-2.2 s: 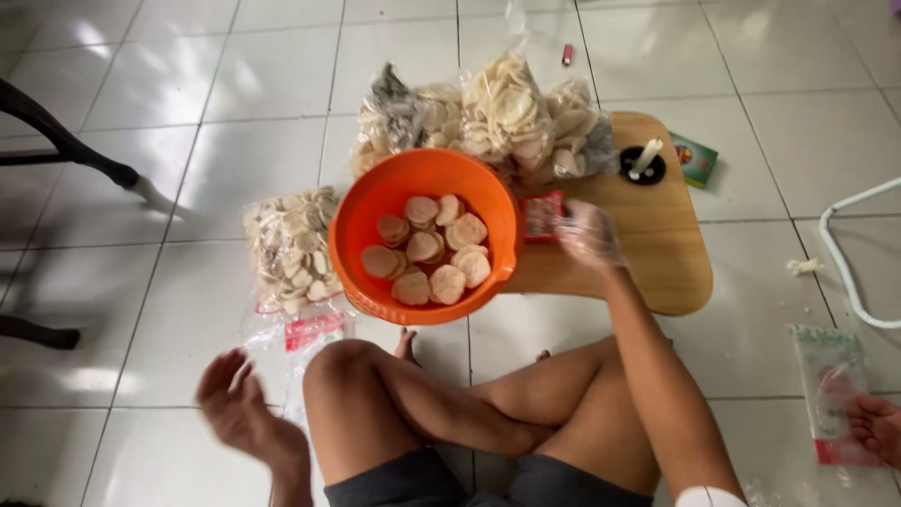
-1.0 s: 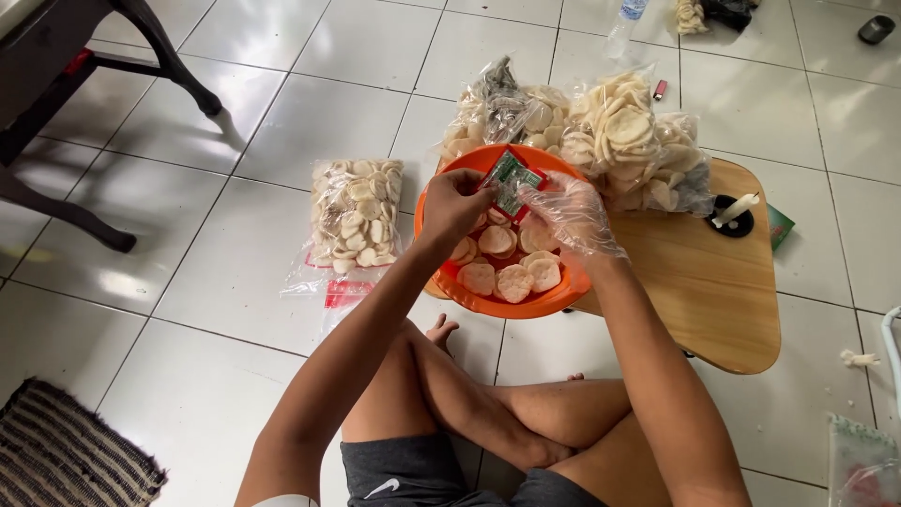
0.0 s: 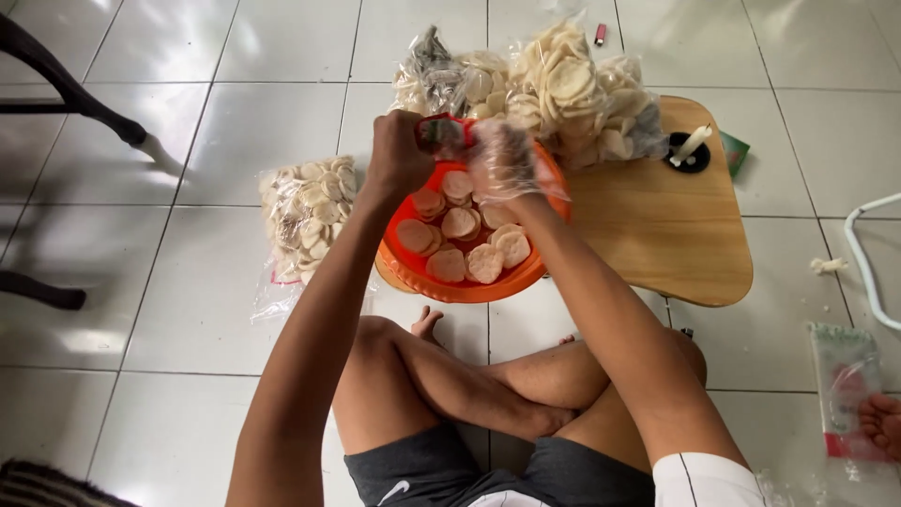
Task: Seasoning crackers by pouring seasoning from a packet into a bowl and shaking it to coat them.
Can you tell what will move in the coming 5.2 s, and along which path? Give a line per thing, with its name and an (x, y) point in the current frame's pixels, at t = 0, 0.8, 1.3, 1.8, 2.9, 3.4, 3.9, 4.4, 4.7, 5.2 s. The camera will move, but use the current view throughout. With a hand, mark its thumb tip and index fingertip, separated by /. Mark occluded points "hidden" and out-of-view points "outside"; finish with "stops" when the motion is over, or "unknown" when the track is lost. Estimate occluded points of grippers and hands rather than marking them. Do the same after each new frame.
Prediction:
red and green seasoning packet: (443, 135) (473, 217) (432, 141) (429, 218) (430, 233) (485, 166) (407, 201) (476, 206) (488, 185) (416, 178)
left hand: (429, 150)/(425, 151) (466, 225)/(459, 222) (428, 145)/(420, 149) (419, 226)/(413, 232) (421, 242)/(409, 247) (469, 178)/(470, 171) (391, 206)/(384, 216) (465, 218)/(460, 219) (481, 193)/(477, 196) (399, 189)/(395, 192)
right hand: (449, 159)/(456, 168) (484, 220)/(492, 218) (435, 162)/(440, 157) (480, 224)/(480, 210) (430, 234)/(436, 230) (476, 181)/(484, 177) (451, 181)/(457, 188) (499, 204)/(509, 214) (498, 187)/(509, 199) (443, 217)/(481, 194)

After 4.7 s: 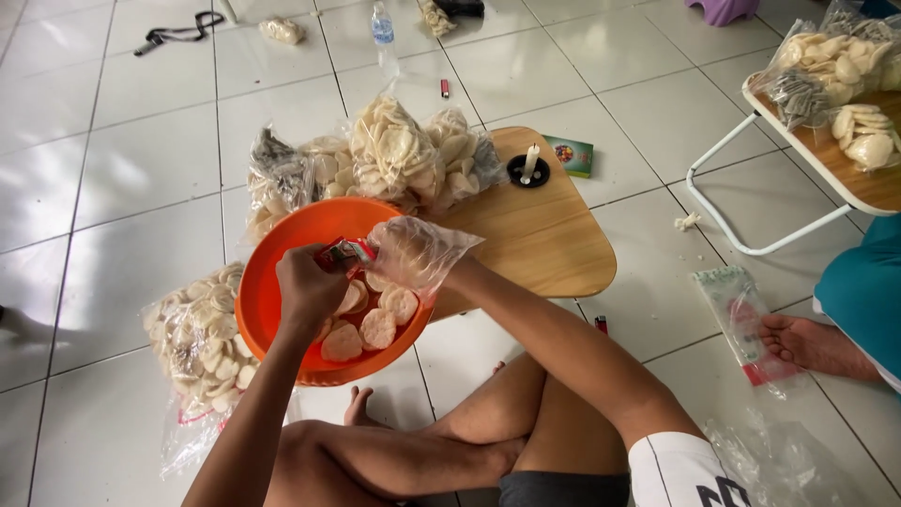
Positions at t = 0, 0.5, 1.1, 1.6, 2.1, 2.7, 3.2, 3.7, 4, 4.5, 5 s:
red and green seasoning packet: (348, 253) (270, 270) (330, 290) (343, 252) (281, 268) (303, 289) (314, 240) (277, 288) (322, 293) (322, 227) (267, 290)
left hand: (345, 262)/(343, 266) (263, 284)/(261, 287) (326, 301)/(321, 305) (331, 267)/(331, 272) (268, 279)/(267, 283) (308, 303)/(299, 301) (320, 243)/(318, 241) (274, 308)/(263, 305) (317, 295)/(309, 302) (322, 237)/(317, 247) (267, 304)/(257, 304)
right hand: (355, 253)/(370, 260) (301, 300)/(335, 266) (352, 292)/(369, 288) (360, 275)/(373, 265) (333, 266)/(324, 250) (341, 282)/(343, 280) (330, 261)/(342, 255) (299, 281)/(307, 275) (315, 316)/(322, 288) (284, 304)/(279, 281) (331, 264)/(318, 228)

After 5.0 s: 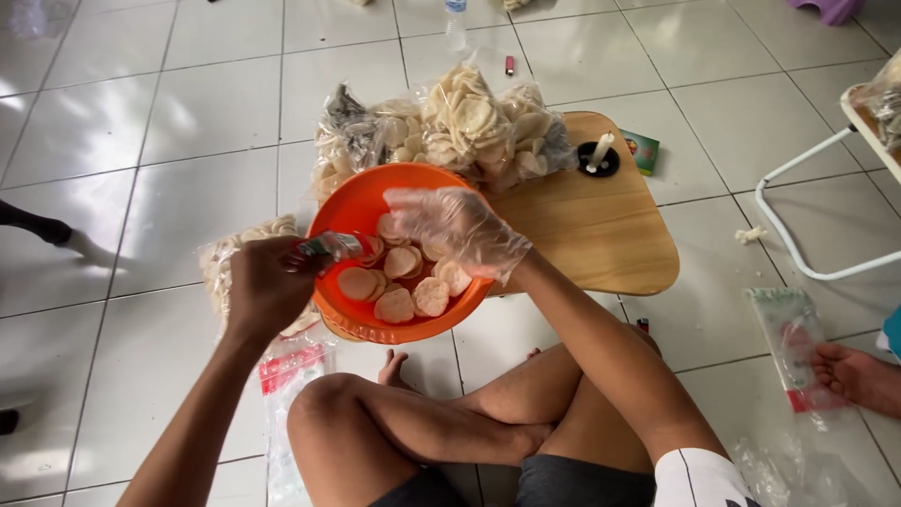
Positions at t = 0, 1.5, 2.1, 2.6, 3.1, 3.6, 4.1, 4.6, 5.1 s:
red and green seasoning packet: (331, 249) (382, 219) (365, 256) (398, 228) (340, 233) (415, 246) (347, 226) (409, 249) (337, 238)
left hand: (330, 263)/(320, 262) (368, 227)/(370, 230) (362, 266)/(354, 274) (390, 232)/(385, 231) (335, 243)/(333, 252) (400, 260)/(397, 258) (348, 249)/(346, 244) (398, 257)/(395, 254) (338, 241)/(336, 236)
right hand: (400, 231)/(390, 194) (390, 215)/(396, 208) (390, 261)/(409, 259) (404, 267)/(433, 257) (353, 262)/(376, 245) (438, 279)/(455, 261) (370, 268)/(385, 246) (404, 286)/(425, 268) (317, 264)/(339, 248)

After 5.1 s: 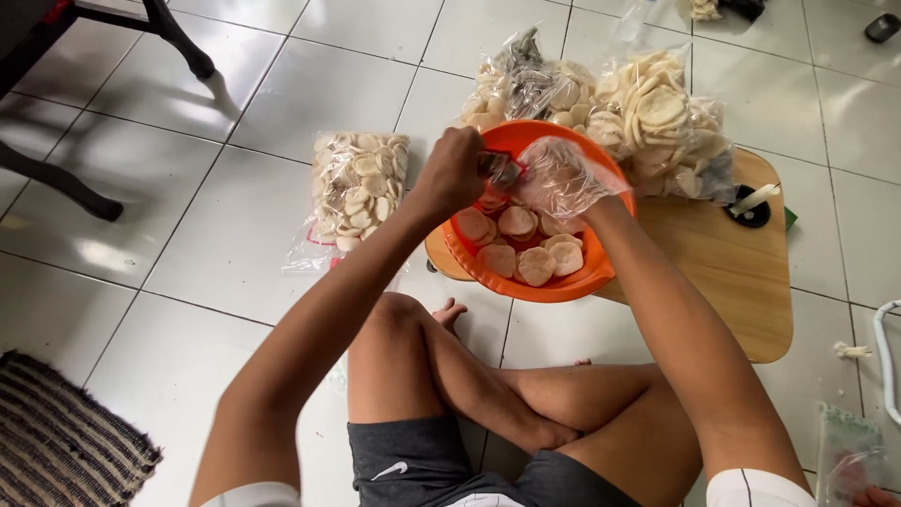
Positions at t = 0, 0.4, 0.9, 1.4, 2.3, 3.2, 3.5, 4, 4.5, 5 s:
orange plastic bowl of crackers: (538, 211) (538, 211) (538, 211) (538, 211) (538, 211) (538, 211) (538, 211) (538, 210) (572, 259) (569, 269)
red and green seasoning packet: (500, 169) (538, 209) (531, 153) (527, 223) (505, 212) (678, 225) stops
left hand: (483, 173)/(482, 168) (514, 217)/(509, 215) (517, 166)/(514, 168) (522, 229)/(511, 227) (496, 214)/(490, 209) (420, 239)/(405, 214) (509, 209)/(538, 199) (464, 224)/(458, 209) (458, 259)/(448, 230) (489, 212)/(482, 183)
right hand: (466, 186)/(490, 180) (527, 207)/(548, 205) (520, 158)/(540, 158) (575, 192)/(592, 196) (556, 175)/(568, 183) (575, 201)/(579, 200) (558, 186)/(562, 185) (611, 196)/(638, 158) (689, 282)/(708, 248) (696, 253)/(715, 226)

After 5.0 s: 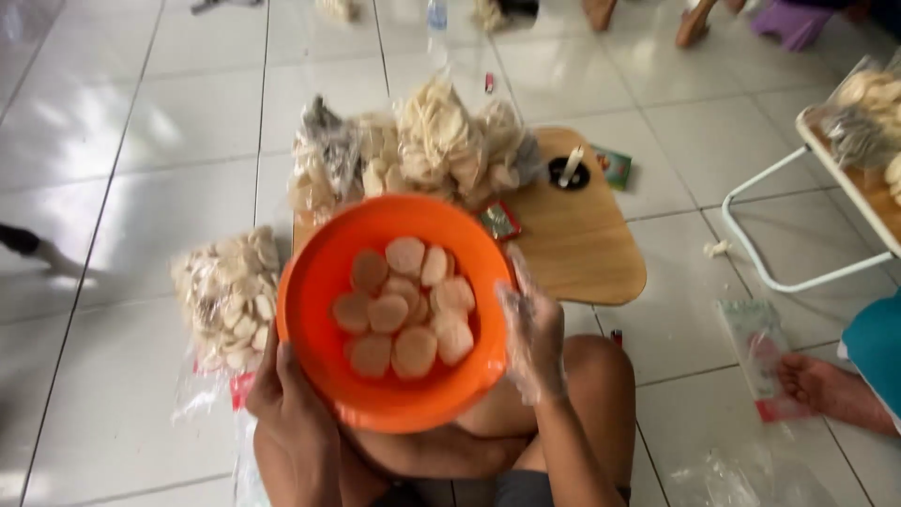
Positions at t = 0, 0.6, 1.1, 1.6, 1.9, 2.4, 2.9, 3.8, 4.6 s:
orange plastic bowl of crackers: (397, 311) (394, 303) (390, 283) (401, 297) (398, 283) (389, 279) (379, 290) (391, 268) (400, 283)
left hand: (284, 298)/(275, 271) (283, 343)/(275, 311) (286, 312)/(288, 278) (295, 331)/(288, 300) (291, 331)/(274, 309) (283, 321)/(269, 299) (268, 317)/(248, 299) (283, 299)/(272, 275) (300, 308)/(291, 289)
right hand: (499, 248)/(510, 217) (502, 271)/(512, 237) (495, 252)/(504, 221) (504, 270)/(514, 238) (502, 264)/(516, 236) (490, 258)/(503, 223) (487, 260)/(483, 244) (473, 245)/(479, 220) (483, 258)/(486, 236)

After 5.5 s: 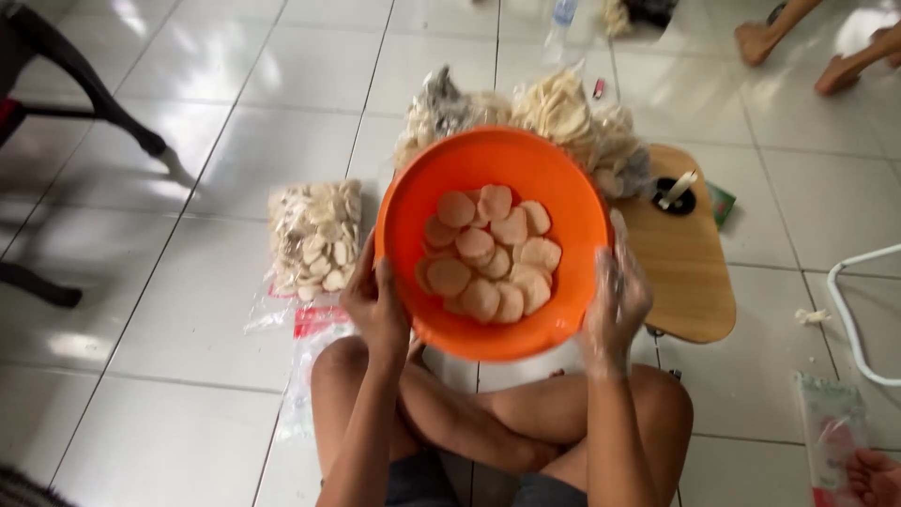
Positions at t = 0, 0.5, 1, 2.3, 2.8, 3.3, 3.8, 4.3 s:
orange plastic bowl of crackers: (496, 242) (482, 271) (476, 262) (477, 262) (477, 273) (481, 258) (485, 265) (479, 240)
left hand: (381, 255)/(369, 230) (383, 270)/(378, 251) (382, 262)/(373, 245) (376, 269)/(364, 242) (372, 277)/(364, 251) (386, 262)/(381, 240) (378, 271)/(367, 247) (386, 235)/(379, 214)
right hand: (601, 247)/(613, 220) (575, 253)/(577, 230) (580, 247)/(584, 226) (566, 256)/(556, 252) (579, 261)/(576, 248) (585, 249)/(581, 233) (579, 249)/(575, 234) (572, 231)/(570, 216)

